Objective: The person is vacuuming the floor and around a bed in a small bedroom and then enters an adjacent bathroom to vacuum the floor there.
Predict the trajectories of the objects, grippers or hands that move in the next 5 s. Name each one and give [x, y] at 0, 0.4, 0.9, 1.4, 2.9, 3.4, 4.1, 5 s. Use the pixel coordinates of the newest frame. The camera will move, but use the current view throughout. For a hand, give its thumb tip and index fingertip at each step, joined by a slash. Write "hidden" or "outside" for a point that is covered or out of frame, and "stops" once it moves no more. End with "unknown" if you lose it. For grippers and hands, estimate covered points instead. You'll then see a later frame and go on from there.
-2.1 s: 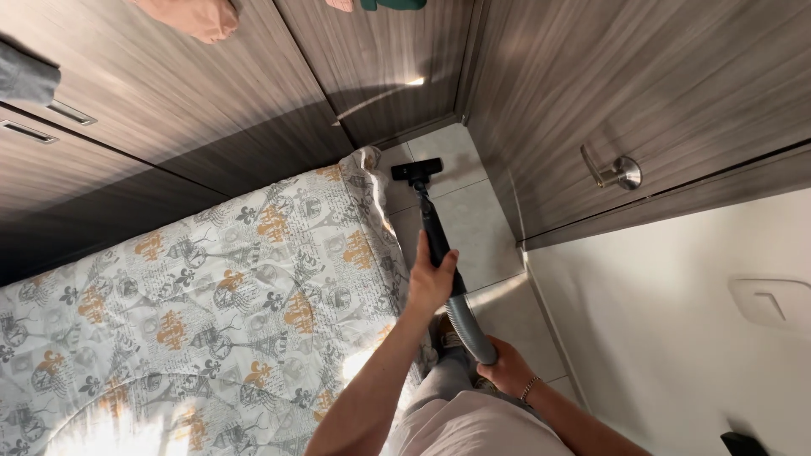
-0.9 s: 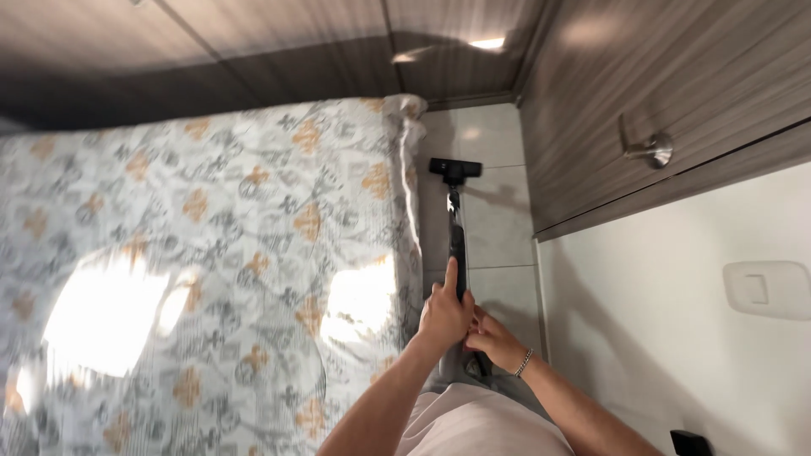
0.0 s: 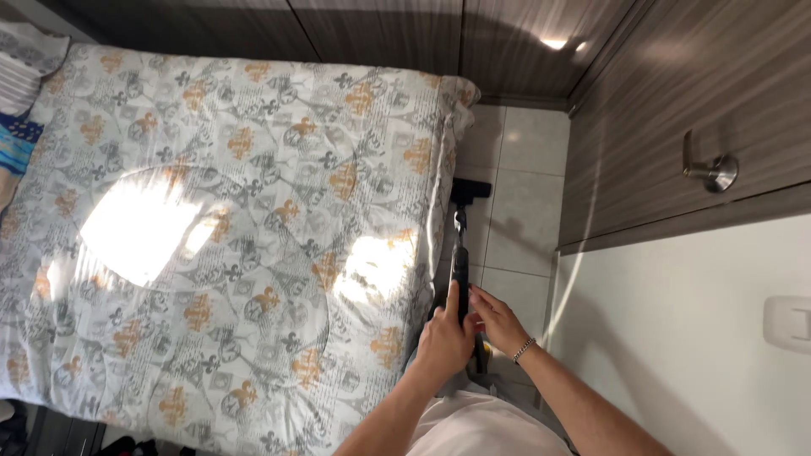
vacuum cleaner wand with black floor head and grey hose: [460, 257] [461, 182] [451, 151] [447, 161] [440, 263] [442, 276] [484, 141] [456, 281]
left hand: [468, 319]/[448, 283] [462, 230]/[448, 199] [446, 199]/[438, 168] [440, 222]/[430, 191] [453, 341]/[438, 353] [462, 381]/[444, 375] [496, 193]/[480, 200] [483, 392]/[468, 392]
right hand: [474, 296]/[464, 287] [502, 263]/[497, 251] [501, 248]/[499, 245] [494, 204]/[489, 209] [456, 315]/[430, 290] [462, 324]/[440, 303] [496, 166]/[476, 146] [482, 315]/[455, 308]

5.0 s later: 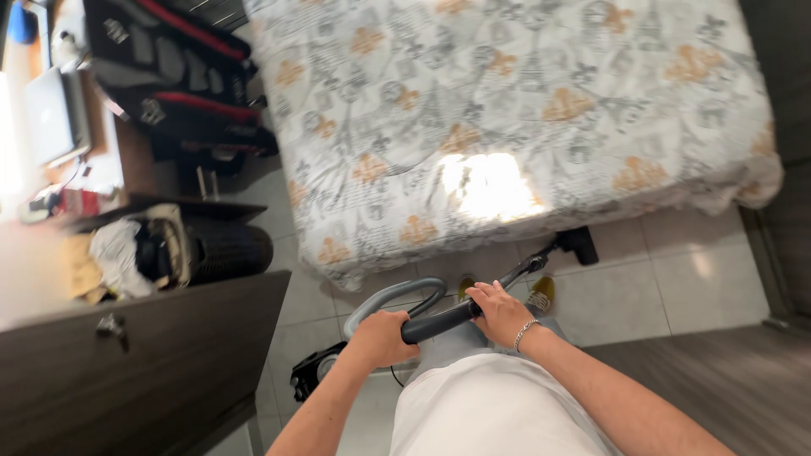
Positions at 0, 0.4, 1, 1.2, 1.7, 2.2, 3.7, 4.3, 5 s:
vacuum cleaner wand with black floor head and grey hose: [499, 286] [499, 285] [675, 258] [706, 258] [609, 279] [527, 296] [707, 269] [622, 296] [549, 291]
left hand: [413, 351]/[406, 335] [417, 346]/[409, 334] [594, 308]/[576, 293] [631, 307]/[613, 289] [518, 343]/[508, 327] [442, 374]/[428, 356] [618, 323]/[605, 299] [502, 334]/[512, 322] [447, 364]/[446, 342]
right hand: [477, 320]/[472, 291] [484, 317]/[479, 290] [646, 283]/[642, 255] [685, 280]/[680, 253] [582, 314]/[570, 288] [502, 336]/[497, 312] [659, 291]/[678, 261] [581, 341]/[571, 309] [509, 329]/[507, 307]

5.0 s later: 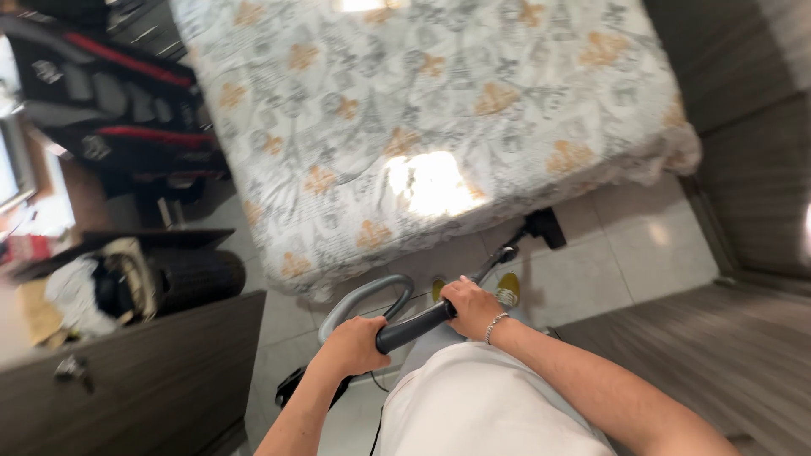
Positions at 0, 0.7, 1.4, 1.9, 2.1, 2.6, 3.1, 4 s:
vacuum cleaner wand with black floor head and grey hose: [476, 277] [498, 265] [619, 228] [564, 239] [515, 256] [469, 273] [559, 256] [579, 252]
left hand: [383, 360]/[384, 339] [424, 331]/[423, 307] [551, 277]/[542, 257] [479, 301]/[474, 284] [424, 324]/[422, 308] [380, 344]/[378, 330] [475, 321]/[469, 305] [496, 314]/[485, 300]
right hand: [448, 319]/[444, 298] [488, 295]/[485, 278] [590, 258]/[603, 223] [539, 270]/[535, 241] [488, 291]/[481, 264] [440, 315]/[438, 289] [533, 291]/[531, 268] [549, 287]/[547, 264]

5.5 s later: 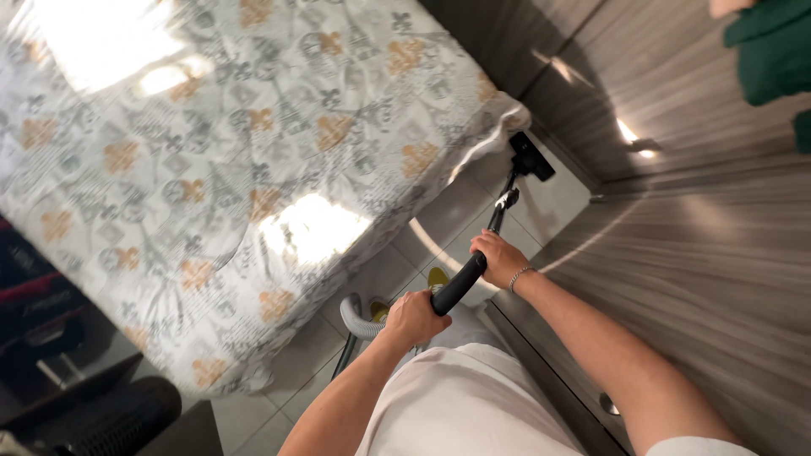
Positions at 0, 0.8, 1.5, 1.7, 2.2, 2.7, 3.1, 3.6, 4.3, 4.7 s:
vacuum cleaner wand with black floor head and grey hose: [490, 236] [427, 292] [415, 295] [456, 269] [525, 234] [517, 250] [535, 271] [569, 279] [552, 270] [551, 266]
left hand: [446, 322]/[432, 313] [365, 400]/[357, 388] [357, 398]/[349, 385] [399, 360]/[390, 352] [487, 308]/[467, 300] [466, 320]/[465, 292] [480, 343]/[480, 323] [523, 358]/[515, 334] [496, 332]/[497, 319] [514, 295]/[527, 280]
right hand: [480, 265]/[475, 252] [414, 326]/[411, 319] [407, 329]/[404, 318] [441, 296]/[440, 289] [509, 257]/[514, 227] [497, 291]/[475, 292] [482, 320]/[480, 314] [527, 317]/[520, 309] [510, 313]/[526, 307] [485, 310]/[539, 320]

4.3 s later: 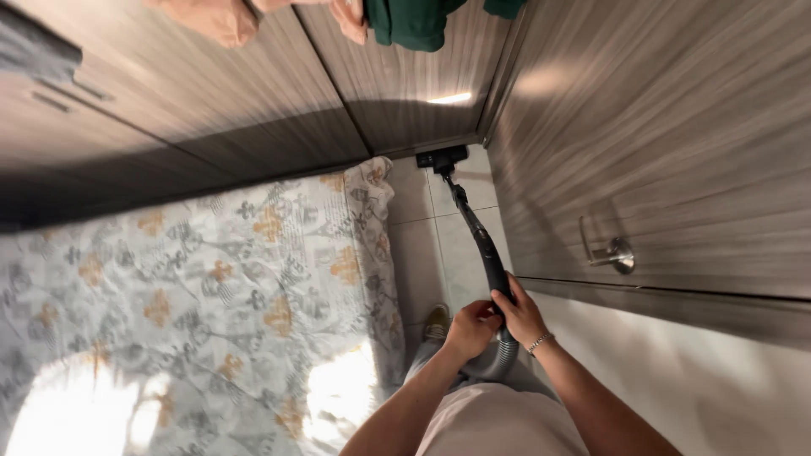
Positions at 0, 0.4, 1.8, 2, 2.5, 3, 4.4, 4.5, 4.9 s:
vacuum cleaner wand with black floor head and grey hose: [482, 238] [477, 237] [547, 374] [554, 390] [559, 407] [589, 415] [578, 440] [575, 437] [556, 397]
grey-brown wooden door with metal lever handle: [646, 152] [646, 152] [646, 152] [646, 152] [646, 152] [724, 72] [554, 33] [503, 28] [408, 31]
left hand: [497, 319]/[493, 307] [479, 283]/[477, 262] [518, 386]/[517, 380] [524, 384]/[523, 381] [552, 325]/[554, 324] [576, 275]/[596, 247] [475, 280]/[474, 239] [465, 285]/[457, 245] [415, 261]/[396, 227]
right hand: [495, 294]/[503, 274] [478, 313]/[516, 274] outside outside outside outside outside outside outside/[584, 442]

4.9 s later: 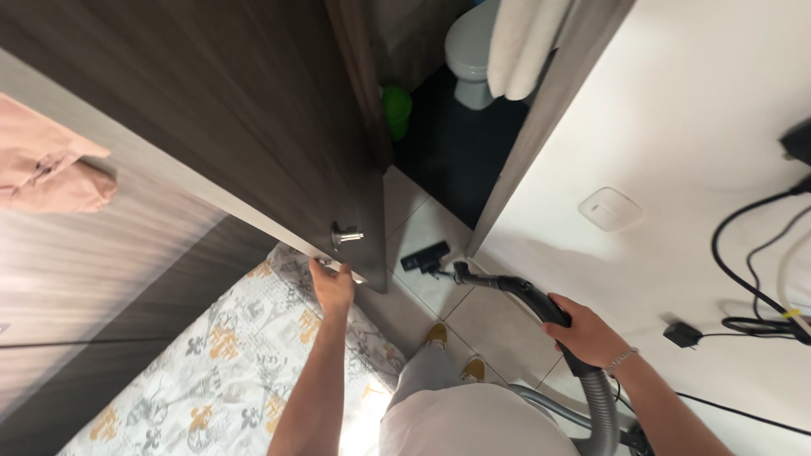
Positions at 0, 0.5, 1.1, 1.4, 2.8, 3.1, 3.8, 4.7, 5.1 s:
vacuum cleaner wand with black floor head and grey hose: [504, 284] [460, 228] [423, 181] [428, 182] [398, 206] [429, 160] [471, 106] [409, 175] [415, 169]
grey-brown wooden door with metal lever handle: [234, 114] [205, 136] stops
left hand: [346, 266]/[315, 252] [371, 292]/[356, 293] [445, 237]/[429, 223] [439, 242]/[425, 231] [372, 272]/[373, 231] [393, 216]/[404, 185] [450, 142]/[448, 122] [375, 225]/[378, 197] [382, 219]/[387, 191]
right hand: [544, 329]/[545, 301] [483, 269]/[494, 242] [453, 212]/[451, 207] [587, 223]/[574, 226] [449, 247]/[446, 251] [458, 237]/[456, 241] [467, 214]/[464, 217] [431, 226]/[429, 228] [449, 217]/[449, 218]

